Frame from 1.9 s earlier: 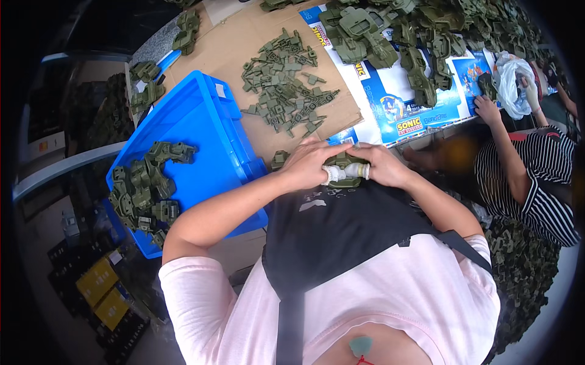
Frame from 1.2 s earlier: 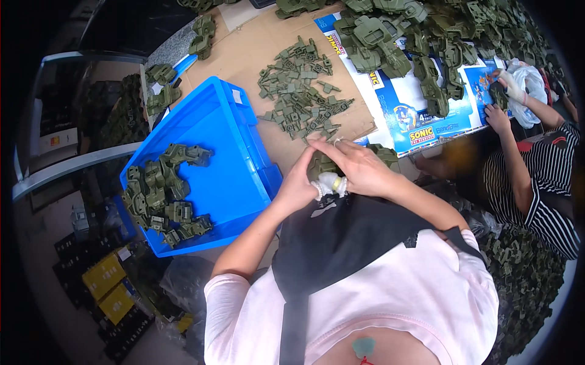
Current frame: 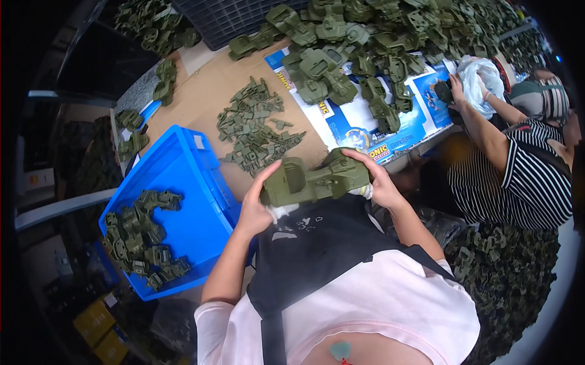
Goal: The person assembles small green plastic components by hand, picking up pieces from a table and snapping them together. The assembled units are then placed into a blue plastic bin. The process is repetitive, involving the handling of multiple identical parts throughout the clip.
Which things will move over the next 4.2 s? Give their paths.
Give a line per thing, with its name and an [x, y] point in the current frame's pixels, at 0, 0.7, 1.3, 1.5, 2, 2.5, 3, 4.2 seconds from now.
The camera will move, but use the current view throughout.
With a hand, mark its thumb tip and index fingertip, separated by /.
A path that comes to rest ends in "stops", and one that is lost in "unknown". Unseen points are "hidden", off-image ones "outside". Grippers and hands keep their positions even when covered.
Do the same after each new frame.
green toy vehicle body: [315, 179] [387, 113] [378, 111] stops
green toy vehicle shell: [161, 200] [162, 201] [193, 187] [253, 180] [236, 188] [250, 193] [268, 199] [254, 184]
green toy vehicle chassis: hidden hidden [198, 186] [258, 177] [330, 131] [335, 129] stops
small green plastic gun piece: hidden hidden hidden hidden hidden [296, 147] [288, 169] hidden
left hand: [295, 205]/[277, 161] [166, 211]/[164, 217] [218, 201]/[173, 200] [277, 203]/[227, 175] [230, 192]/[237, 166] [251, 180]/[250, 165] [285, 196]/[280, 170] [253, 171]/[250, 157]
right hand: [346, 190]/[343, 153] [390, 142]/[403, 121] [241, 215]/[239, 150] [279, 207]/[279, 151] [344, 157]/[341, 126] [306, 157]/[300, 147] [303, 177]/[293, 171] [290, 125]/[286, 115]

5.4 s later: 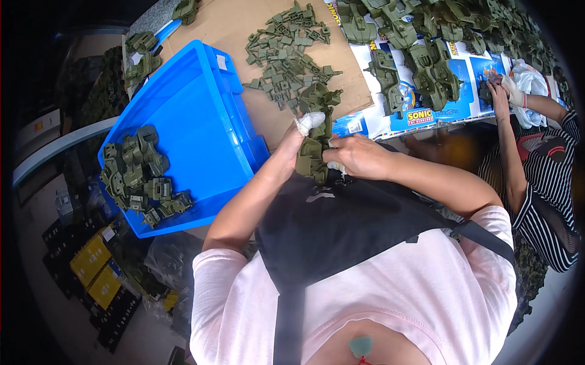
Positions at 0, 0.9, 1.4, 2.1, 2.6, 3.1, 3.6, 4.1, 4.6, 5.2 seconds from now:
green toy vehicle shell: [314, 135] [322, 125] [299, 103] [302, 89] [295, 96] [339, 109] [336, 151] [336, 142] [338, 143] [357, 139]
green toy vehicle chassis: [386, 80] [386, 80] [386, 78] [306, 85] [297, 95] [336, 105] [333, 146] [335, 136] [336, 139] hidden
left hand: [313, 113]/[324, 116] [335, 127]/[322, 89] [281, 80]/[307, 86] [298, 95]/[269, 76] [298, 98]/[268, 74] [333, 118]/[313, 58] [329, 155]/[359, 124] [309, 159]/[302, 110] [325, 159]/[318, 116] [336, 143]/[340, 104]
right hand: [343, 163]/[329, 160] [354, 99]/[340, 90] [393, 104]/[411, 82] [335, 128]/[342, 83] [318, 145]/[328, 95] [364, 127]/[363, 94] [364, 156]/[357, 131] [383, 140]/[386, 100] [343, 149]/[316, 109] [381, 145]/[346, 101]

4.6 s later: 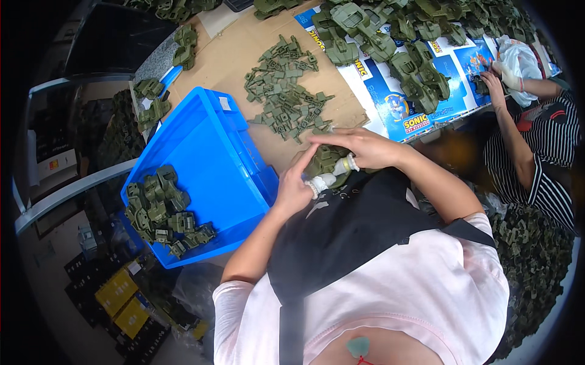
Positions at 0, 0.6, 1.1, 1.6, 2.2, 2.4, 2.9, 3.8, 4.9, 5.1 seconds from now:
green toy vehicle shell: [335, 164] [343, 157] [357, 147] [428, 77] [418, 80] stops
green toy vehicle shell: hidden hidden hidden [154, 196] [265, 112] [295, 112] [249, 149] [291, 154] [269, 148] [286, 154]
green toy vehicle chassis: hidden hidden hidden hidden [250, 112] [290, 107] [370, 88] [369, 93] stops
small green plastic gun piece: hidden hidden hidden hidden hidden hidden hidden hidden [317, 97] [332, 89]
left hand: [327, 180]/[315, 142] [333, 164]/[331, 128] [339, 172]/[322, 125] [147, 210]/[126, 222] [266, 159]/[251, 155] [309, 154]/[250, 134] [240, 155]/[252, 133] [299, 147]/[291, 126] [260, 130]/[275, 126] [274, 137]/[288, 132]
right hand: [341, 168]/[310, 136] [374, 159]/[332, 125] [391, 159]/[388, 125] [442, 80]/[452, 58] [291, 164]/[290, 113] [307, 149]/[309, 118] [380, 116]/[382, 81] [334, 133]/[325, 124] [333, 103]/[316, 95] [344, 98]/[332, 82]

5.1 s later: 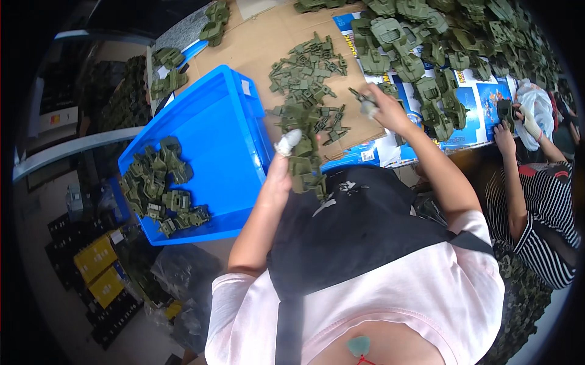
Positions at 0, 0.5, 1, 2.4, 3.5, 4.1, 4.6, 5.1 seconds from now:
green toy vehicle shell: [303, 151] [327, 161] [328, 165] [305, 132] [342, 174] [339, 177] [345, 172] [337, 156]
green toy vehicle chassis: [392, 102] [392, 102] [392, 102] [315, 123] [344, 167] [340, 171] [347, 168] hidden
small green plastic gun piece: [359, 96] [341, 179] [338, 178] hidden hidden hidden hidden hidden
left hand: [296, 131]/[309, 129] [330, 138]/[338, 145] [331, 144]/[341, 146] [301, 126]/[285, 103] [318, 191]/[313, 139] [340, 188]/[330, 155] [329, 177]/[321, 148] [314, 163]/[306, 129]
right hand: [369, 107]/[361, 89] [366, 183]/[348, 181] [358, 190]/[339, 188] [346, 153]/[338, 138] [378, 176]/[371, 148] [349, 180]/[328, 141] [344, 166]/[316, 135] [332, 155]/[311, 124]

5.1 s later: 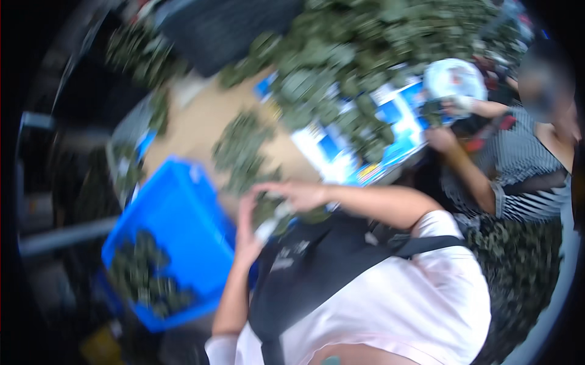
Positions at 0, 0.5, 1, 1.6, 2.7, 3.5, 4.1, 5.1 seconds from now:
green toy vehicle shell: [288, 210] [298, 219] [312, 209] [378, 128] [378, 128] [378, 128] hidden hidden
green toy vehicle shell: hidden hidden hidden hidden hidden hidden [136, 253] [275, 199]
left hand: [269, 221]/[254, 194] [295, 224]/[284, 191] [291, 231]/[274, 194] [337, 184]/[340, 163] [287, 181]/[279, 156] [294, 188]/[283, 184] [141, 240]/[119, 251] [296, 222]/[250, 194]
right hand: [282, 211]/[257, 189] [317, 208]/[285, 181] [341, 213]/[336, 187] [380, 166]/[381, 136] [267, 223]/[248, 187] [296, 203]/[289, 148] [326, 146]/[321, 121] [301, 215]/[288, 188]

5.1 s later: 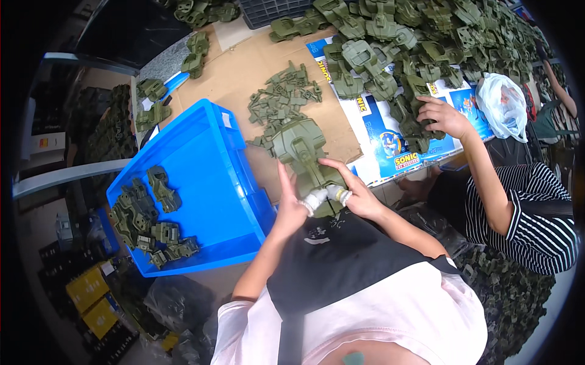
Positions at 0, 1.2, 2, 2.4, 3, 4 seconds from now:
green toy vehicle shell: [308, 168] [293, 191] [263, 178] [274, 183] [317, 186] [300, 158]
green toy vehicle chassis: [306, 162] [354, 130] [354, 130] [354, 130] [354, 130] [318, 153]
small green plastic gun piece: hidden hidden hidden [304, 136] [327, 206] hidden
left hand: [325, 196]/[280, 157] [308, 191]/[301, 153] [253, 157]/[264, 152] [258, 166]/[276, 160] [320, 161]/[327, 162] [300, 157]/[284, 140]
right hand: [332, 191]/[325, 159] [342, 171]/[323, 157] [326, 145]/[317, 135] [312, 148]/[308, 143] [348, 207]/[331, 205] [325, 186]/[330, 151]

